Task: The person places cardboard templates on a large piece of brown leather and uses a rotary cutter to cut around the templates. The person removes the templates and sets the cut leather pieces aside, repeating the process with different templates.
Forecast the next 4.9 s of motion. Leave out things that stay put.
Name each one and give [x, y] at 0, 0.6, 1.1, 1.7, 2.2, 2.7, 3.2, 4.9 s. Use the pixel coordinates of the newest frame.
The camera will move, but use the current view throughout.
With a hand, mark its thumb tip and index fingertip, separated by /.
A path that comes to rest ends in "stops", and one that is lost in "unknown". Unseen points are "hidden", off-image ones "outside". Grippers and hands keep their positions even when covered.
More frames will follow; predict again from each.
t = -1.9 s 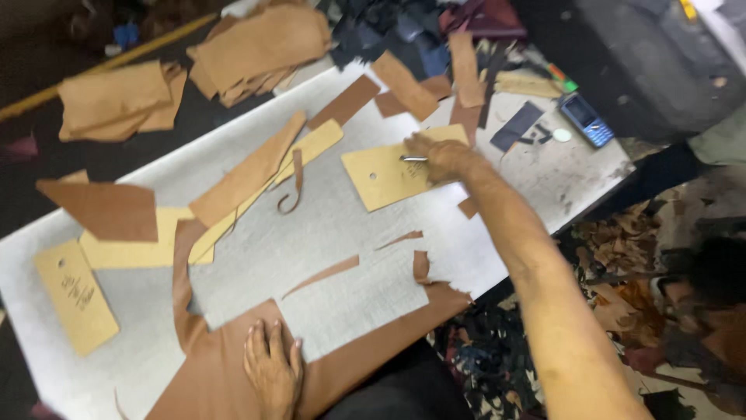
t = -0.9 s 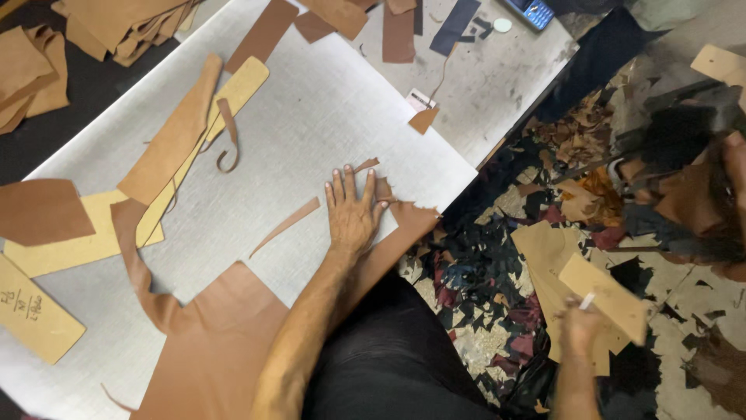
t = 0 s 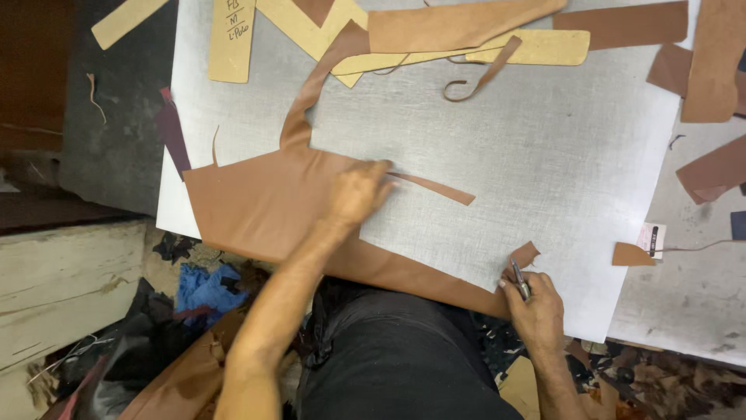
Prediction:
large brown leather sheet: [280, 210] [314, 211] [411, 218] [401, 201] [331, 190] [347, 202] [346, 198] [323, 188]
metal cutting knife: [520, 281] [533, 288] [652, 240] [627, 300] [493, 259] [500, 120] [517, 130] [523, 123]
wide angled cardboard template: [317, 33] [317, 33] [317, 33] [317, 33] [317, 33] [317, 33] [317, 33] [210, 23]
left hand: [389, 187]/[381, 169] [311, 134]/[295, 128] [327, 38]/[330, 34] [282, 169]/[264, 172] [173, 143]/[160, 144] [284, 90]/[260, 57] [264, 65]/[260, 60] [130, 61]/[142, 50]
right hand: [503, 282]/[514, 277] [515, 284]/[523, 283] [687, 217]/[692, 209] [601, 291]/[623, 302] [488, 262]/[502, 272] [491, 135]/[506, 122] [514, 134]/[519, 132] [515, 129]/[525, 128]

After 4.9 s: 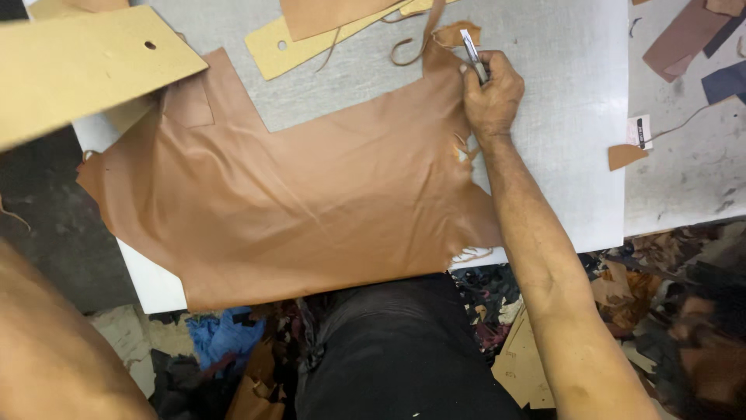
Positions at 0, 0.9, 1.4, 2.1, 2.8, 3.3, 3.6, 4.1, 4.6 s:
large brown leather sheet: [297, 198] [280, 206] [281, 202] [277, 202] [266, 209] [266, 207] [265, 203] [255, 198] [253, 195]
metal cutting knife: [473, 56] [502, 211] [541, 217] [518, 216] [398, 104] [458, 85] [456, 104] [465, 175] [492, 221]
wide angled cardboard template: [93, 70] [423, 176] [420, 163] [419, 161] [420, 169] [420, 167] stops
left hand: [18, 147]/[26, 130] [445, 211]/[408, 136] [445, 210]/[420, 130] [445, 206]/[422, 133] [453, 207]/[430, 139] [451, 209]/[432, 140] [444, 207]/[432, 124] [441, 205]/[433, 115] [443, 202]/[437, 110]
right hand: [466, 65]/[477, 60] [497, 219]/[513, 221] [517, 218]/[523, 214] [511, 219]/[516, 194] [429, 119]/[409, 98] [474, 99]/[455, 80] [467, 118]/[461, 97] [469, 189]/[467, 170] [516, 246]/[503, 222]

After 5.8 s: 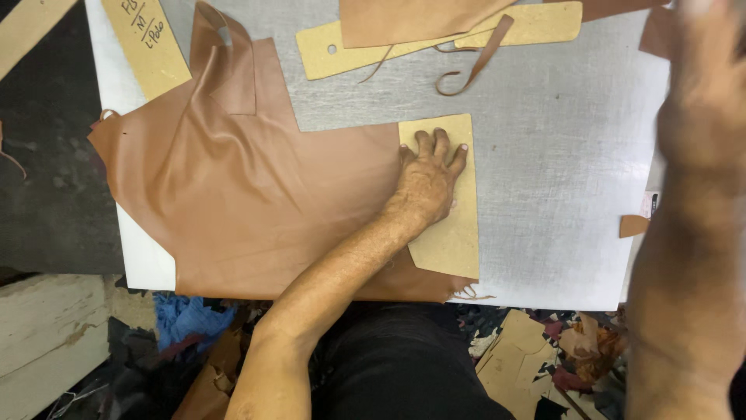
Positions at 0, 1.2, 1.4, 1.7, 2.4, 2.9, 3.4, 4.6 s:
large brown leather sheet: [268, 192] [255, 199] [255, 195] [258, 194] [271, 195] [292, 197] stops
metal cutting knife: hidden [419, 175] [422, 219] [426, 289] [500, 286] [502, 269] hidden [522, 220]
wide angled cardboard template: [444, 195] [447, 184] [449, 188] [447, 196] [440, 196] [457, 204] [606, 189] [606, 189]
brown leather panel: hidden hidden hidden hidden hidden outside outside [459, 172]
tan-backed leather panel: hidden hidden hidden hidden hidden [434, 102] [434, 102] [463, 202]
left hand: [445, 201]/[462, 146] [427, 178]/[450, 147] [444, 187]/[467, 137] [427, 201]/[472, 147] [430, 233]/[467, 160] [448, 236]/[458, 185] outside [436, 134]/[438, 99]

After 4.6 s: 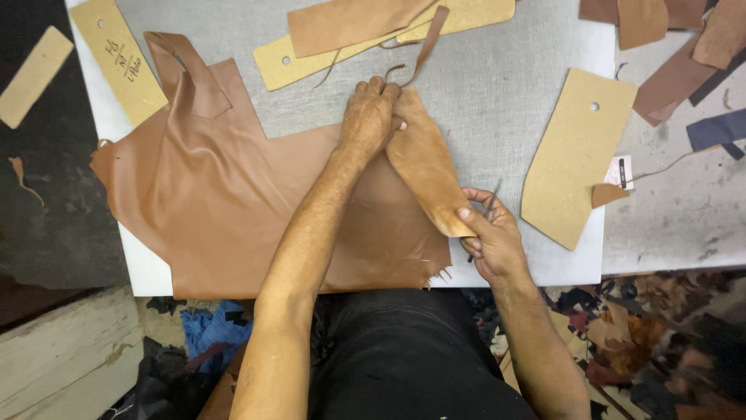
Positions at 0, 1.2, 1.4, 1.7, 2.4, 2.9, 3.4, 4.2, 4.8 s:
large brown leather sheet: [251, 204] [251, 204] [251, 204] [251, 204] [252, 212] [263, 211] [257, 196] [324, 228] [325, 232]
metal cutting knife: [493, 201] [546, 165] [547, 164] [578, 202] [642, 309] [540, 270] [458, 240] [404, 179] [339, 77]
wide angled cardboard template: [577, 155] [568, 162] [569, 160] [567, 164] [600, 211] outside hidden hidden hidden
brown leather panel: [425, 161] outside outside outside hidden hidden hidden hidden hidden
tan-backed leather panel: [420, 187] outside outside outside hidden hidden hidden hidden hidden
right hand: [453, 216]/[458, 199] [552, 151]/[560, 150] [552, 148]/[560, 145] [570, 195]/[587, 181] [599, 294]/[599, 298] [530, 341]/[537, 335] [445, 244]/[465, 246] [400, 184]/[402, 168] [366, 78]/[348, 57]

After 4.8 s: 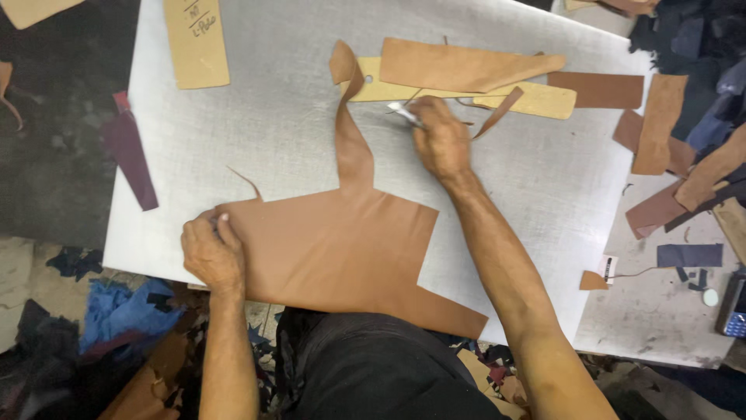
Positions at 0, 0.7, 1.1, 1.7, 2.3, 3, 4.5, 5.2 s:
large brown leather sheet: [338, 251] [342, 240] [345, 246] [347, 248] [362, 260] [363, 264] [339, 269] [339, 269]
metal cutting knife: [406, 114] [517, 58] hidden hidden [447, 236] [451, 258] [437, 254] [410, 245]
long narrow cardboard template: [437, 93] [436, 84] hidden hidden [346, 230] [372, 229] [347, 231] [325, 227]
long tan leather strip: [466, 68] [460, 58] hidden hidden [446, 168] [494, 165] stops
left hand: [224, 215]/[215, 216] [214, 208]/[212, 206] [230, 209]/[222, 211] [238, 208]/[228, 215] [258, 249]/[255, 226] [322, 265]/[307, 228] [266, 257]/[263, 243] [244, 261]/[239, 245]
right hand: [429, 124]/[423, 101] [495, 74]/[523, 71] unknown

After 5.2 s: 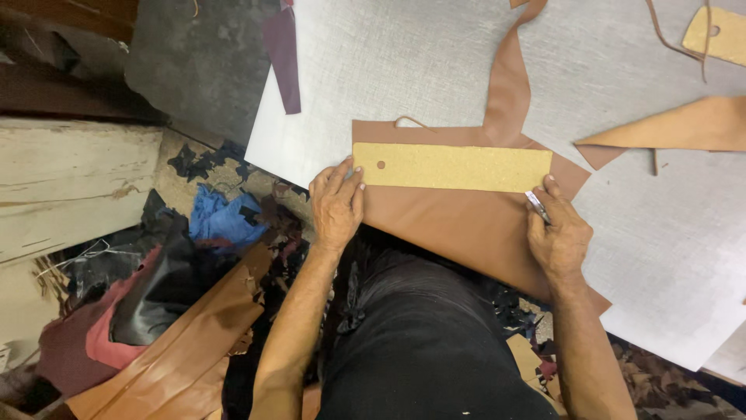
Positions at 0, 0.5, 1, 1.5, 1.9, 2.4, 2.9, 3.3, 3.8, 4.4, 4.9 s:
large brown leather sheet: [460, 210] [460, 210] [460, 210] [460, 210] [460, 210] [484, 202] [476, 211] [439, 211] [440, 220] [451, 209] [487, 219]
metal cutting knife: [537, 207] [545, 208] [551, 211] [555, 212] [572, 177] [368, 146] [579, 165] [556, 181] [545, 233] [454, 207] [375, 192]
long narrow cardboard template: [452, 167] [446, 170] [456, 173] [450, 173] [455, 172] [470, 170] [445, 175] [441, 172] [440, 177] [461, 171] [476, 174]
left hand: [360, 186]/[359, 169] [362, 189]/[360, 170] [366, 192]/[363, 174] [368, 194]/[365, 175] [424, 234]/[417, 194] [437, 228]/[426, 199] [422, 226]/[418, 186] [521, 225]/[536, 178] [515, 214]/[535, 181] [398, 163]/[411, 153] [394, 168]/[438, 165]
right hand: [535, 201]/[540, 187] [542, 205]/[546, 191] [545, 204]/[548, 194] [547, 209]/[553, 194] [576, 198]/[577, 168] [393, 171]/[380, 139] [606, 191]/[590, 161] [551, 196]/[559, 178] [542, 242]/[551, 224] [469, 225]/[462, 208] [395, 210]/[380, 188]

